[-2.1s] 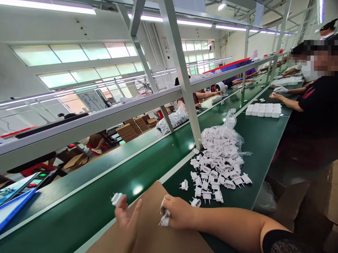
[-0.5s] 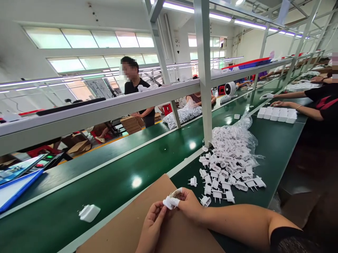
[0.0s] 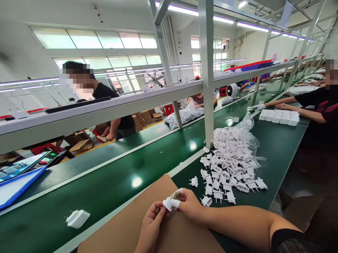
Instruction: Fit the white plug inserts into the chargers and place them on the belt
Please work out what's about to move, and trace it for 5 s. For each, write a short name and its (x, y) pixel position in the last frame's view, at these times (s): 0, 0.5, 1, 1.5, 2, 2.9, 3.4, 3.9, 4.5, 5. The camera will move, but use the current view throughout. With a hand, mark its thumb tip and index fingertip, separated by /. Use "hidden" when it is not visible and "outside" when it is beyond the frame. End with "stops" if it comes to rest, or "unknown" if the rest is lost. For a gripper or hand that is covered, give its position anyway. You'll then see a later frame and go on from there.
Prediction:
white two-pin plug insert: (168, 204) (167, 204) (163, 206) (167, 212) (170, 205) (167, 200) (167, 200) (157, 193) (160, 200) (166, 203)
left hand: (167, 205)/(168, 206) (166, 204)/(168, 206) (162, 204)/(165, 204) (168, 212)/(168, 216) (170, 208)/(171, 214) (163, 202)/(165, 203) (163, 202)/(166, 203) (156, 195)/(158, 196) (159, 205)/(162, 203) (163, 203)/(165, 203)
right hand: (167, 205)/(172, 199) (167, 206)/(172, 199) (166, 219)/(168, 199) (165, 215)/(170, 209) (169, 201)/(171, 199) unknown

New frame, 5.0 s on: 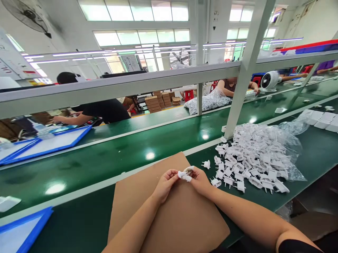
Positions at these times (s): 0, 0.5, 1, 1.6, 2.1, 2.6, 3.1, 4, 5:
white two-pin plug insert: (181, 174) (181, 175) (181, 176) (178, 174) (178, 174) (173, 169) (176, 173) (186, 179) (176, 181)
white charger body: (224, 129) (224, 129) (224, 129) (224, 129) (224, 129) (224, 129) (224, 129) (182, 144) (167, 188)
left hand: (179, 174)/(180, 175) (180, 173)/(179, 175) (182, 176)/(181, 177) (180, 174)/(179, 177) (180, 176)/(179, 178) (177, 170)/(178, 170) (177, 171)/(178, 174) (183, 146)/(180, 141) (186, 183)/(184, 179)
right hand: (182, 177)/(184, 174) (180, 179)/(184, 176) (180, 180)/(183, 178) (243, 132)/(242, 132) (240, 131)/(242, 129) unknown

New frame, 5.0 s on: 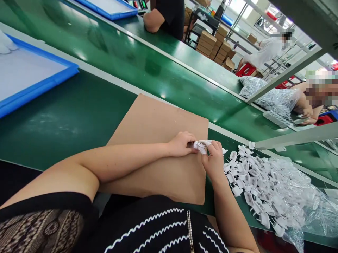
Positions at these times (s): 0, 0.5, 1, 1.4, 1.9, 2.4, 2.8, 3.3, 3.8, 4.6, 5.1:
white two-pin plug insert: (198, 145) (200, 147) (206, 121) (184, 89) (127, 68) stops
white charger body: (192, 145) (193, 147) (201, 124) (183, 93) (129, 74) stops
white two-pin plug insert: (224, 151) (224, 151) (224, 151) (224, 151) (224, 151) (224, 151) (224, 151) (224, 151) (224, 151) (213, 148) (184, 166)
left hand: (199, 151)/(198, 147) (198, 152)/(198, 148) (197, 125)/(197, 121) (184, 98)/(179, 91) (182, 133)/(180, 117) (176, 127)/(176, 118) (173, 130)/(175, 119) (175, 135)/(175, 122) (175, 137)/(176, 124) (176, 145)/(178, 130) (216, 125)/(219, 113)
right hand: (204, 147)/(199, 142) (203, 147)/(200, 145) (214, 147)/(219, 139) (222, 152)/(216, 146) (197, 150)/(194, 143) (193, 147)/(191, 143) (194, 149)/(190, 144) (196, 152)/(191, 148) (196, 156)/(192, 153) (213, 152)/(213, 143) (183, 166)/(179, 163)

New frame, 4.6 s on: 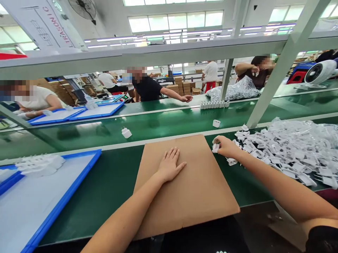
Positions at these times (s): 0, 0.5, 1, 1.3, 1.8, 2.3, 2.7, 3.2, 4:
white two-pin plug insert: (215, 148) (200, 173) (210, 144) (208, 144) (197, 149) (198, 150) (199, 150) (197, 149) (172, 122)
white charger body: (216, 123) (216, 123) (204, 126) (200, 143) (191, 150) (191, 150) (191, 149) (192, 148) (175, 121)
left hand: (185, 163)/(180, 151) (206, 131)/(202, 122) (200, 135)/(200, 131) (202, 155)/(202, 149) (202, 156)/(202, 153) (202, 155)/(201, 153) (203, 156)/(200, 153) (202, 153)/(200, 152) (186, 131)/(181, 124)
right hand: (216, 150)/(212, 144) (199, 175)/(194, 174) (208, 146)/(207, 143) (209, 143)/(207, 143) (203, 147)/(197, 146) (204, 148)/(198, 148) (206, 148)/(203, 151) (204, 147)/(199, 144) (198, 160)/(193, 157)

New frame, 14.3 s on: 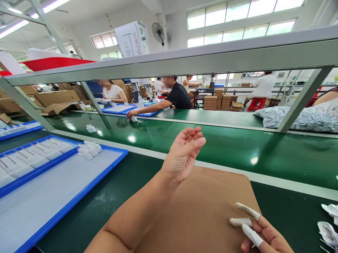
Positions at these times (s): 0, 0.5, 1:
left hand: (203, 140)/(192, 130) (212, 170)/(207, 180) (203, 174)/(202, 176)

